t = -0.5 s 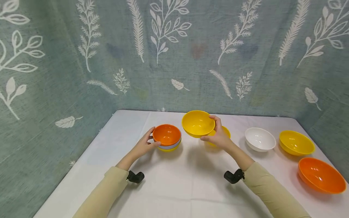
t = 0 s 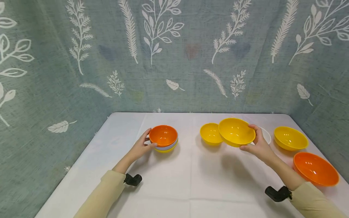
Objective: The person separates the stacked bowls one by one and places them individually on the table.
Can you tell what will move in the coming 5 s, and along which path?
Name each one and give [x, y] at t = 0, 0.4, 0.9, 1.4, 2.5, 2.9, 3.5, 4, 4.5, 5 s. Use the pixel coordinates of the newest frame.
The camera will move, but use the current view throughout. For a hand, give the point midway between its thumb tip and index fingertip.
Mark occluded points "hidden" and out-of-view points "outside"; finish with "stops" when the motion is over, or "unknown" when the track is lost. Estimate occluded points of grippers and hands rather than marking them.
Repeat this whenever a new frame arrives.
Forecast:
yellow plastic bowl: [237, 133] [262, 151] [271, 162] [269, 162] [266, 164] stops
right hand: [236, 135] [263, 153] [272, 164] [269, 167] [254, 141] [213, 129] [178, 129] [168, 135] [165, 136] [165, 136]

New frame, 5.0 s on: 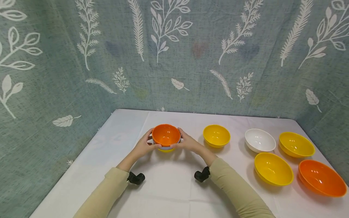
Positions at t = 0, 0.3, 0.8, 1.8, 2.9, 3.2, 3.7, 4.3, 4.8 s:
orange plastic bowl: [166, 135] [166, 135] [166, 135] [166, 135] [166, 134] [167, 133] [173, 132] [194, 134] [214, 152]
right hand: [168, 135] [167, 136] [166, 135] [166, 136] [167, 134] [167, 134] [173, 135] [194, 140] [215, 158]

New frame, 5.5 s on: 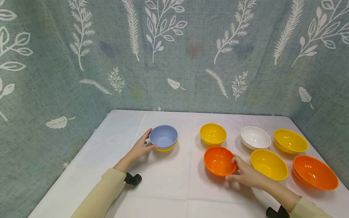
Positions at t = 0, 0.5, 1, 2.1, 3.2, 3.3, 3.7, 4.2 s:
right hand: [221, 168] [218, 159] [178, 137] [164, 138] stops

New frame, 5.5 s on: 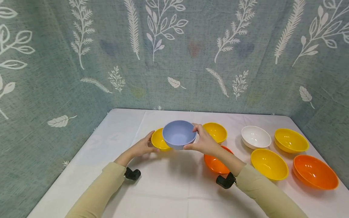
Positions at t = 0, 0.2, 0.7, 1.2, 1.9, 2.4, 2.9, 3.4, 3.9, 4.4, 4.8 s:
light blue plastic bowl: [179, 134] [179, 142] [175, 166] [169, 166] [166, 163] stops
right hand: [182, 140] [182, 148] [178, 171] [173, 173] [168, 172] [168, 171] [205, 152] [264, 146] [298, 156] [293, 152] [281, 154]

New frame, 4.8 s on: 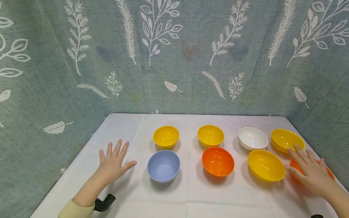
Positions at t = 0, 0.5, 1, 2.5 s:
left hand: [126, 151] [134, 147] [130, 148] unknown
right hand: [278, 155] [227, 144] [222, 139] unknown

